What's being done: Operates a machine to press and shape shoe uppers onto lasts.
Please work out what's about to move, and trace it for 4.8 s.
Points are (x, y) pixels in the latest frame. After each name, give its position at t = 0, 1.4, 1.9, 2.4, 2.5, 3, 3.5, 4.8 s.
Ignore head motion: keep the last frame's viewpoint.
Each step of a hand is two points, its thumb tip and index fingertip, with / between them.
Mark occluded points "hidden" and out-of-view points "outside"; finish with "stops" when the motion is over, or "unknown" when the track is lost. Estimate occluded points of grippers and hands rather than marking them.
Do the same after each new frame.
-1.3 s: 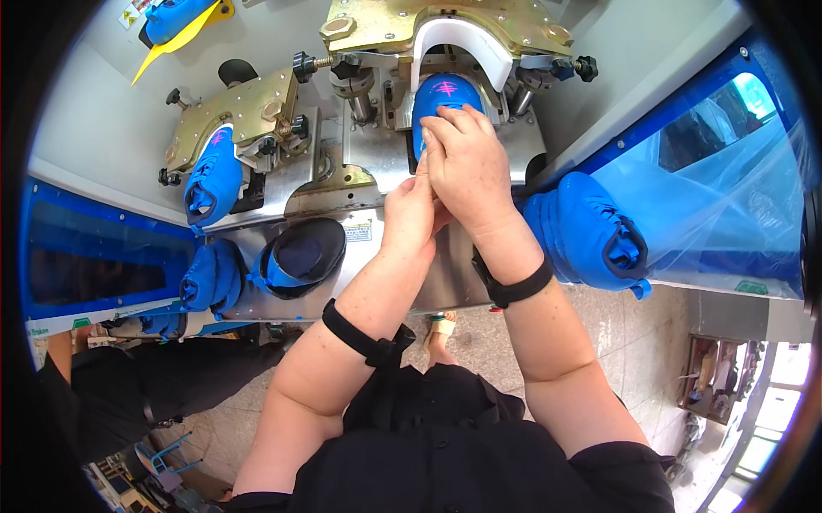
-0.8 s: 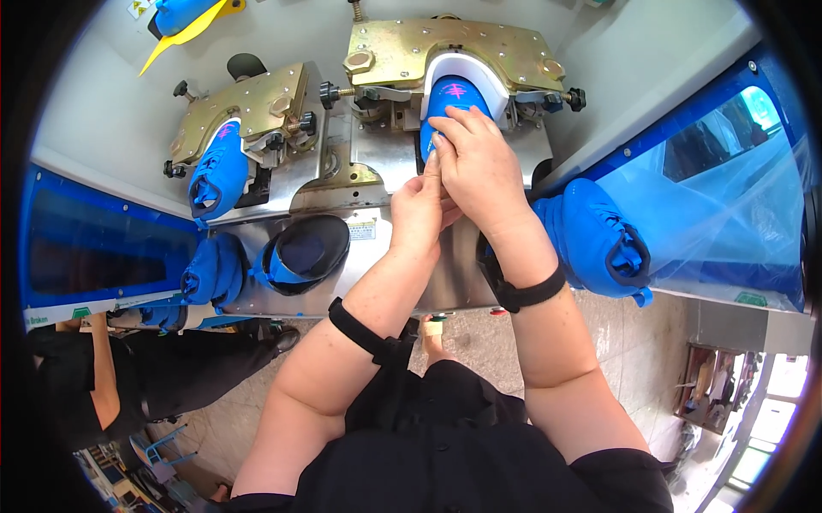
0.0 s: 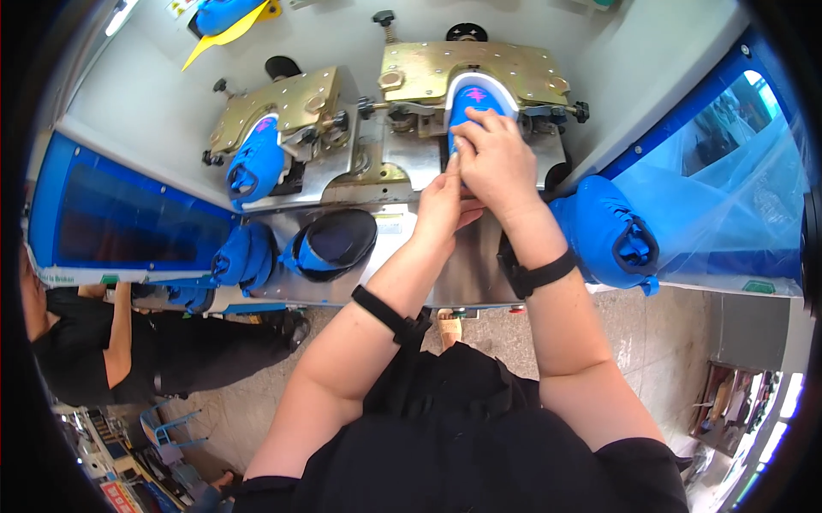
blue shoe upper: (334, 242) (360, 177) outside outside stops
blue shoe upper: hidden (331, 250) (331, 250) (331, 250) (331, 250) (331, 250) (344, 248) (377, 254)
left hand: (453, 152)/(473, 175) (327, 169)/(363, 149) (284, 172)/(323, 153) (259, 220)/(285, 210) (263, 224)/(290, 216) (265, 230)/(274, 230) (331, 255)/(318, 239) (361, 300)/(352, 253)
right hand: (461, 141)/(461, 133) (402, 288)/(412, 249) outside outside (566, 4)/outside (397, 183)/(380, 169) (358, 262)/(363, 250) (425, 234)/(420, 222)

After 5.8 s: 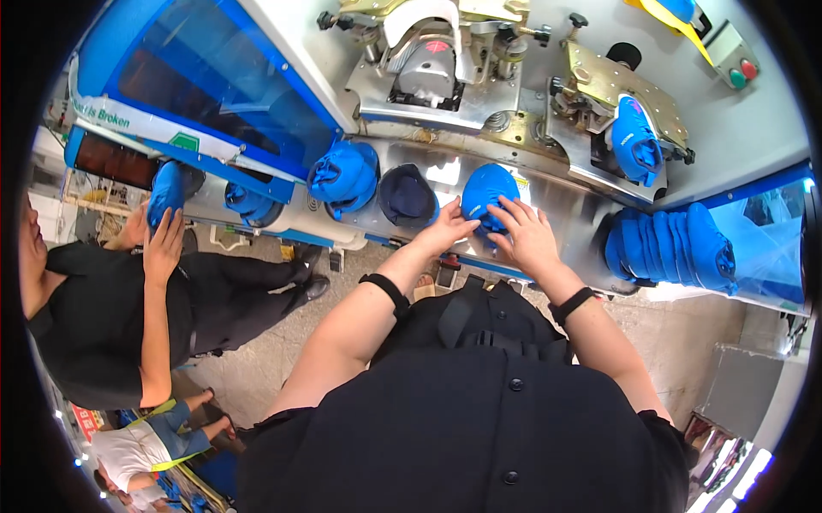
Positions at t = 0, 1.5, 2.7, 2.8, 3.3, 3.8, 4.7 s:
blue shoe upper: (407, 196) (333, 157) (338, 168) stops
blue shoe upper: hidden hidden (423, 99) (426, 96) (432, 70) stops
blue shoe upper: (489, 198) (487, 174) stops
left hand: (477, 221)/(467, 200) (336, 176)/(302, 153) (403, 142)/(422, 137) (405, 136)/(421, 133) (406, 103)/(423, 107) (406, 96)/(424, 105) (408, 103)/(425, 112)
right hand: (496, 237)/(496, 205) (415, 153)/(409, 158) (413, 157)/(419, 137) (413, 147)/(420, 130) (403, 95)/(408, 75) stops

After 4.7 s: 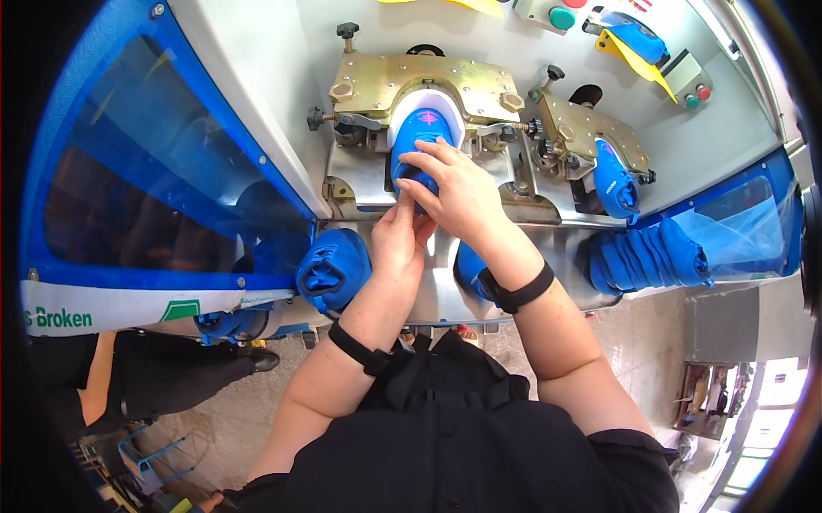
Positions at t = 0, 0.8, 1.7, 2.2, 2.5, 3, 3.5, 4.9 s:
blue shoe upper: (423, 147) (425, 158) (415, 160) (424, 159) (415, 157) (510, 177) (510, 177) hidden
blue shoe upper: (473, 269) (486, 259) outside outside outside outside outside hidden
stack of blue shoe uppers: (647, 258) (647, 258) (647, 258) (647, 258) (647, 258) (639, 257) (663, 269) outside
left hand: (403, 187)/(418, 191) (396, 183)/(407, 193) (402, 197)/(411, 208) (392, 190)/(401, 199) (382, 187)/(391, 192) (632, 267)/(628, 218) (669, 280)/(678, 253) outside
right hand: (407, 183)/(408, 158) (504, 299)/(505, 288) (483, 10)/(499, 0) (499, 125)/(505, 113) (476, 299)/(482, 297) (611, 297)/(603, 291) (602, 273)/(582, 276) outside

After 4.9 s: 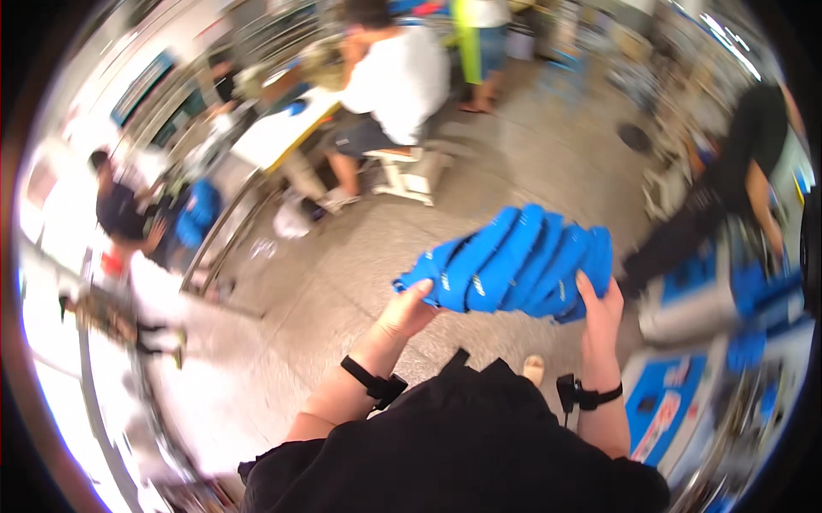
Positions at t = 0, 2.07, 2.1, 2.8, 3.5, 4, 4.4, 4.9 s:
stack of blue shoe uppers: (510, 265) (263, 117) (262, 116) (268, 114) (268, 114) (268, 114) hidden hidden
stack of blue shoe uppers with black lining: hidden (204, 211) (204, 211) (209, 216) (224, 187) (281, 187) (366, 290) (509, 397)
left hand: (426, 282)/(445, 253) (253, 139)/(258, 149) (252, 141)/(258, 151) (210, 232)/(217, 247) (223, 203)/(227, 211) (261, 207)/(276, 195) (340, 270)/(367, 256) (498, 361)/(525, 348)
right hand: (579, 273)/(586, 263) (274, 84)/(280, 76) (271, 85)/(275, 78) (198, 206)/(208, 203) (224, 182)/(228, 176) (280, 187)/(299, 184) (361, 296)/(389, 315) (508, 411)/(513, 425)

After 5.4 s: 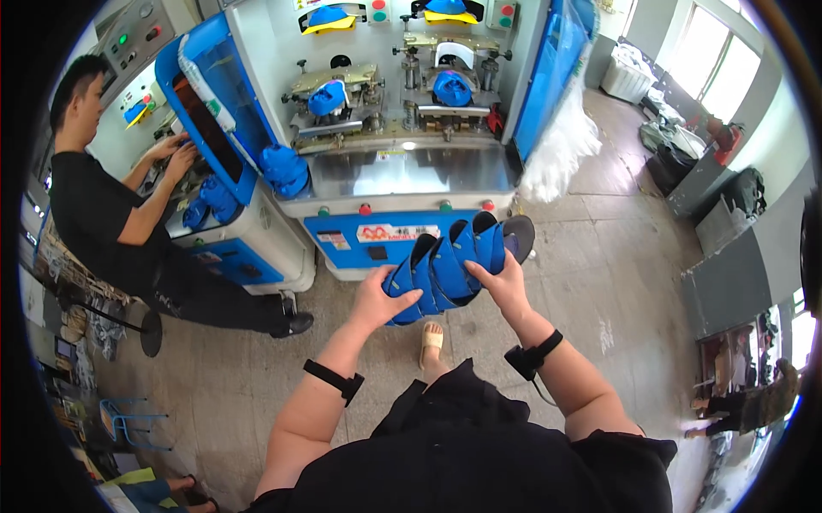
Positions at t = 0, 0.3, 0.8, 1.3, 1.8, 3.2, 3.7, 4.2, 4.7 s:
blue shoe upper: (451, 88) (451, 88) (451, 88) (451, 88) (387, 114) (274, 157) stops
blue shoe upper: (446, 5) (446, 5) (446, 5) (446, 5) (446, 5) (446, 5) (451, 11) (448, 84) (449, 80)
stack of blue shoe uppers with black lining: (451, 265) (409, 188) (400, 183) (391, 163) (385, 155) stops
left hand: (419, 294)/(398, 271) (376, 200)/(364, 184) (369, 178)/(367, 159) (356, 163)/(351, 148) (369, 125)/(372, 122) (337, 139)/(344, 141) (374, 139)/(380, 143) (439, 106)/(447, 114) (446, 102)/(446, 112)
right hand: (469, 264)/(482, 250) (422, 177)/(439, 173) (431, 167)/(425, 177) (456, 115)/(468, 109) (392, 128)/(401, 109) (392, 35)/(395, 42) (454, 6)/(462, 6) (454, 108)/(457, 100) (444, 94)/(446, 83)

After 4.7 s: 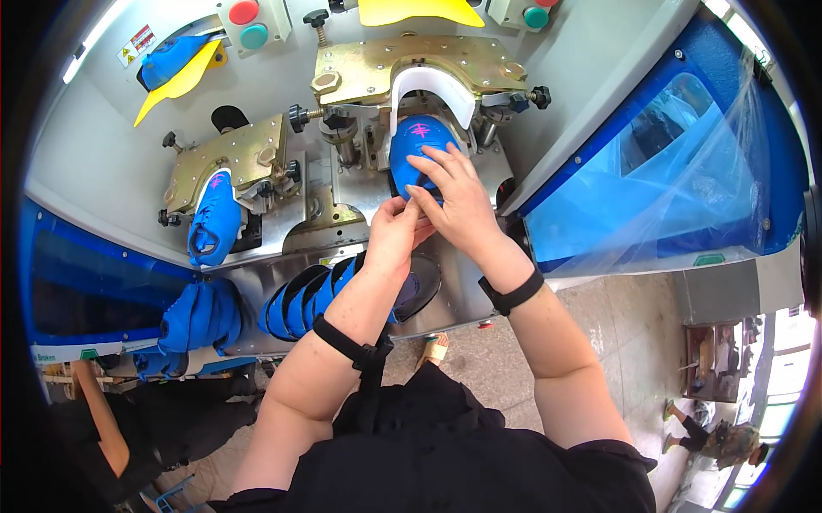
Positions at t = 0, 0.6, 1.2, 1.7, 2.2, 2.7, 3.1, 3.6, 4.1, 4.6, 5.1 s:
blue shoe upper: (213, 221) (213, 221) (213, 221) (213, 221) (213, 221) (213, 221) (213, 221) (213, 221) (213, 221) (227, 307) (231, 302)
blue shoe upper: (421, 154) (419, 152) (412, 161) (416, 170) stops
stack of blue shoe uppers with black lining: (331, 296) (331, 296) (331, 296) (331, 296) (344, 291) (362, 297) stops
blue shoe upper: hidden hidden hidden hidden (408, 283) (410, 244) (373, 92) outside stops
left hand: (417, 192)/(417, 198) (410, 191)/(413, 199) (406, 208)/(402, 207) (260, 344)/(248, 330) (317, 320)/(310, 308) (368, 263)/(392, 245) (336, 238)/(352, 184) (248, 301)/(257, 282) (231, 333)/(228, 337) (230, 324)/(240, 326) (221, 335)/(232, 312)
right hand: (414, 191)/(416, 161) (411, 188)/(415, 162) (406, 185)/(412, 161) (426, 180)/(426, 158) (401, 284)/(413, 282) (447, 304)/(451, 275) (437, 193)/(437, 185) outside (468, 77)/(454, 58) (272, 319)/(254, 311) (252, 289)/(266, 298)

